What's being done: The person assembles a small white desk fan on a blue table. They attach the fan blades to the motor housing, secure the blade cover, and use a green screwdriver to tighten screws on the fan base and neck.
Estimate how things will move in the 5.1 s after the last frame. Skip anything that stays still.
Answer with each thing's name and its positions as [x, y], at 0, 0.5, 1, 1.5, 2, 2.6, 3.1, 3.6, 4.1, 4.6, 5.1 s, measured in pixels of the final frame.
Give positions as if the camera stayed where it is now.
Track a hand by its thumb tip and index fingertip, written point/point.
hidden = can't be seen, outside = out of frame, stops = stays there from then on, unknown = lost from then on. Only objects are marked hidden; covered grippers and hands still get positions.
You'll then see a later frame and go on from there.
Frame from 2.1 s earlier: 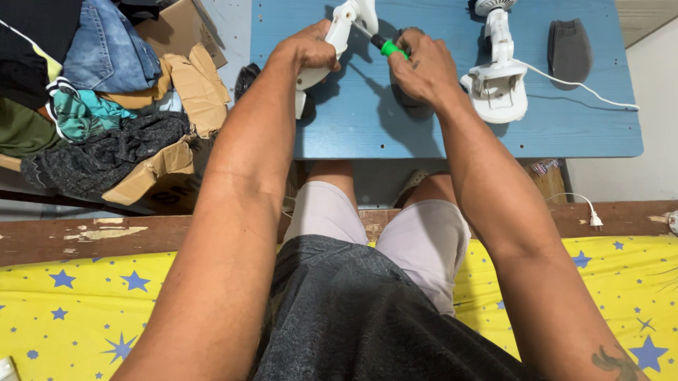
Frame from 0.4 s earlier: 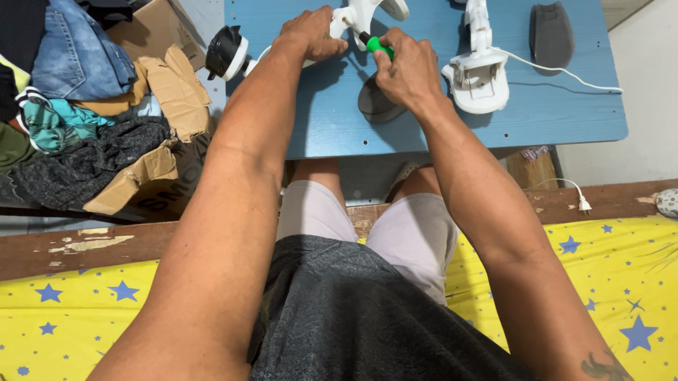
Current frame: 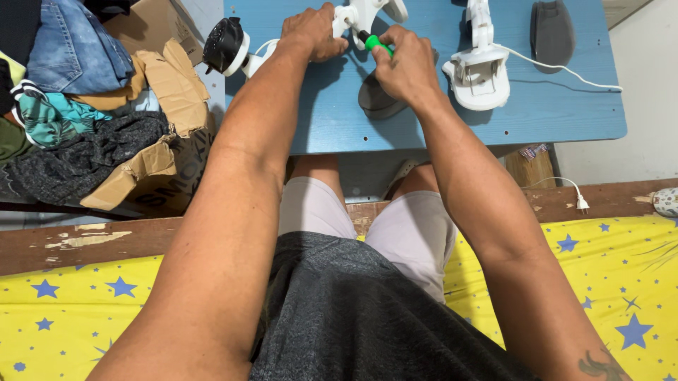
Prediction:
left hand: [344, 47]/[327, 21] [339, 53]/[324, 27] [340, 55]/[327, 28] [337, 55]/[331, 23] [344, 55]/[331, 25] [341, 52]/[331, 28] [337, 52]/[331, 30] [338, 52]/[335, 31] [338, 49]/[337, 30] [337, 46]/[333, 26] [327, 81]/[310, 55]
right hand: [377, 48]/[381, 44] [365, 40]/[369, 47] [373, 55]/[378, 49] [367, 49]/[369, 53] [372, 63]/[374, 50] [373, 47]/[378, 38] [377, 63]/[371, 49] [382, 44]/[384, 41] [385, 61]/[382, 48] [379, 63]/[374, 51] [376, 60]/[374, 43]

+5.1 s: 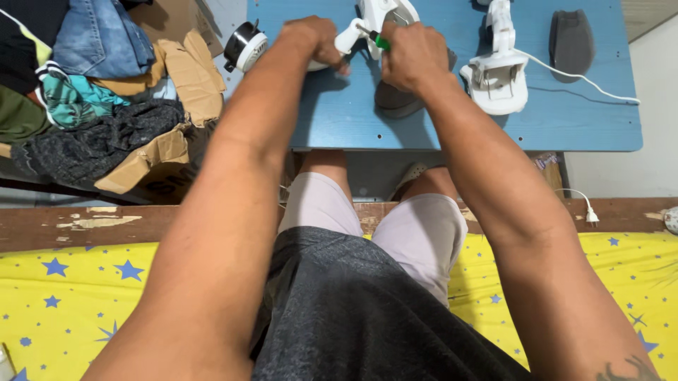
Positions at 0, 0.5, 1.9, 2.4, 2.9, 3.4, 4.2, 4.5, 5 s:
green-handled screwdriver: [381, 41] [343, 38] [330, 42] [337, 39] [346, 41] [338, 38] [341, 47] stops
white clip fan body with black motor: [331, 49] [318, 56] [331, 61] [341, 58] [343, 59] [329, 39] [330, 25] stops
left hand: [342, 76]/[327, 50] [308, 82]/[296, 56] [320, 97]/[304, 61] [324, 101]/[312, 65] [322, 66]/[310, 78] [299, 31]/[294, 29] [308, 36]/[300, 18] [310, 35]/[300, 20] [312, 37]/[302, 24]
right hand: [391, 57]/[390, 41] [353, 37]/[361, 19] [336, 33]/[342, 20] [338, 37]/[343, 18] [348, 35]/[357, 21] [345, 43]/[359, 33] [355, 43]/[341, 43] [344, 45]/[340, 45] [347, 65]/[335, 47]

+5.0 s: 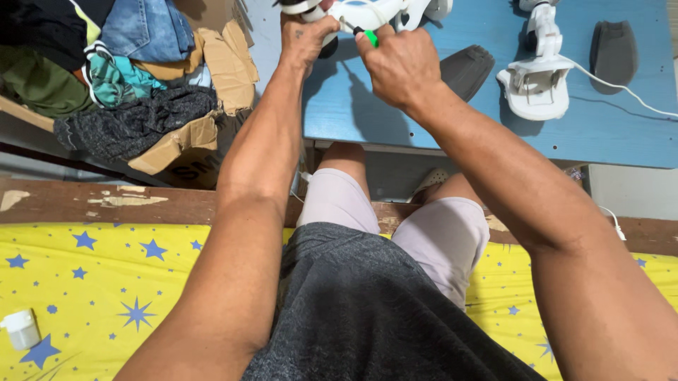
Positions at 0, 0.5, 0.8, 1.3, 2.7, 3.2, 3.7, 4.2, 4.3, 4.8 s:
green-handled screwdriver: [370, 38] [372, 29] [374, 26] [371, 19] [374, 17] [370, 13] [377, 13] [372, 13] stops
left hand: [337, 23]/[328, 9] [336, 14]/[330, 6] [334, 13]/[328, 5] [334, 9]/[328, 1] [338, 17]/[330, 8] [339, 18]/[330, 9] [344, 21]/[336, 13] [342, 17]/[335, 14] stops
right hand: [373, 54]/[362, 35] [384, 38]/[385, 35] [382, 39]/[396, 18] [384, 39]/[384, 19] [386, 25]/[397, 10] [382, 23]/[391, 4] [386, 23]/[398, 10] [380, 15]/[395, 10] [376, 19]/[393, 1] [382, 20]/[399, 10]

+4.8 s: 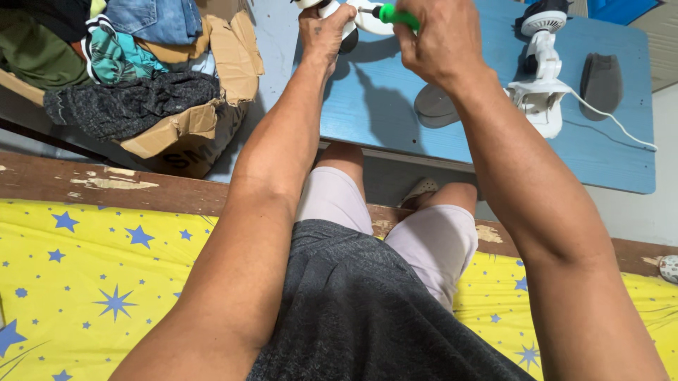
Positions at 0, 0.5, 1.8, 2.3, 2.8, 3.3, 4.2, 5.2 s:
green-handled screwdriver: [389, 14] [387, 12] [395, 20] [397, 23] [396, 28] [396, 33] [402, 27] [397, 21]
white clip fan body with black motor: [373, 19] [371, 16] [376, 11] [377, 8] [375, 11] [376, 13] [376, 13] [376, 6]
left hand: [351, 11]/[343, 7] [350, 12]/outside [354, 9]/outside [357, 9]/outside [358, 13]/outside [357, 13]/outside [356, 14]/outside [356, 9]/outside
right hand: [398, 24]/[417, 16] [397, 24]/[412, 15] [399, 29]/[416, 24] [405, 36]/[417, 35] [405, 42]/[418, 42] [405, 43]/[408, 39] [414, 25]/[410, 31] [401, 32]/[409, 27]

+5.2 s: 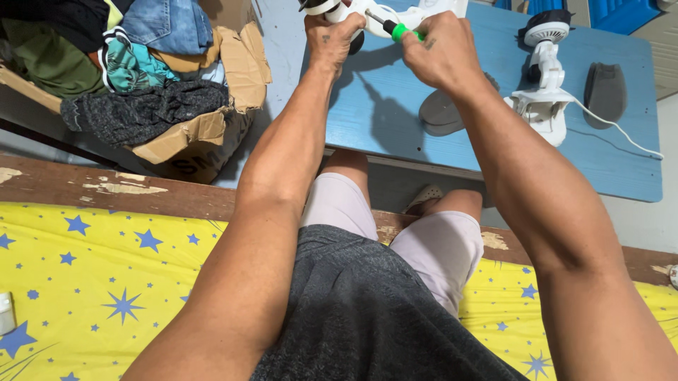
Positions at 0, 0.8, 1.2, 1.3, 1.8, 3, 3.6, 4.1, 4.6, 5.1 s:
left hand: [360, 20]/[350, 10] [357, 21]/[347, 5] [361, 24]/[354, 9] [361, 20]/[354, 8] [367, 7]/[358, 0] [368, 9]/outside [364, 4]/outside [363, 5]/outside [364, 0]/outside [364, 12]/outside
right hand: [403, 43]/[412, 37] [426, 28]/[415, 36] [425, 28]/[418, 40] [424, 30]/[418, 41] [426, 35]/[417, 42] [411, 54]/[415, 40] [411, 52]/[415, 41] [418, 42]/[411, 50] [403, 64]/[396, 32] [420, 43]/[407, 48]

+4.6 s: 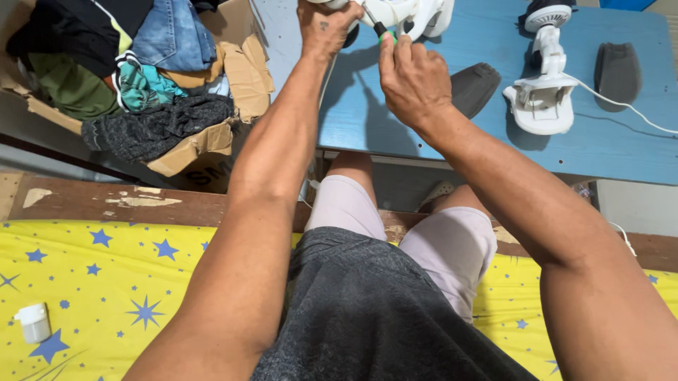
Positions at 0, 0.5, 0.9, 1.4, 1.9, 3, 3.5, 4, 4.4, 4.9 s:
green-handled screwdriver: [386, 36] [398, 42] [398, 47] [401, 45] [394, 33] [390, 35] [396, 37] [393, 35] [392, 37] [396, 59]
left hand: [357, 6]/outside [358, 18]/[350, 6] [359, 20]/[352, 8] [359, 19]/[352, 10] [356, 8]/[348, 3] [356, 5]/outside [358, 6]/[354, 2] [358, 12]/outside [362, 17]/[355, 4] [361, 30]/[356, 18]
right hand: [399, 64]/[388, 34] [415, 42]/[403, 48] [400, 60]/[401, 54] [418, 43]/[408, 54] [398, 49]/[401, 38] [397, 63]/[399, 28] [402, 36]/[399, 29] [397, 43]/[398, 45] [401, 59]/[405, 42] [402, 66]/[401, 59]

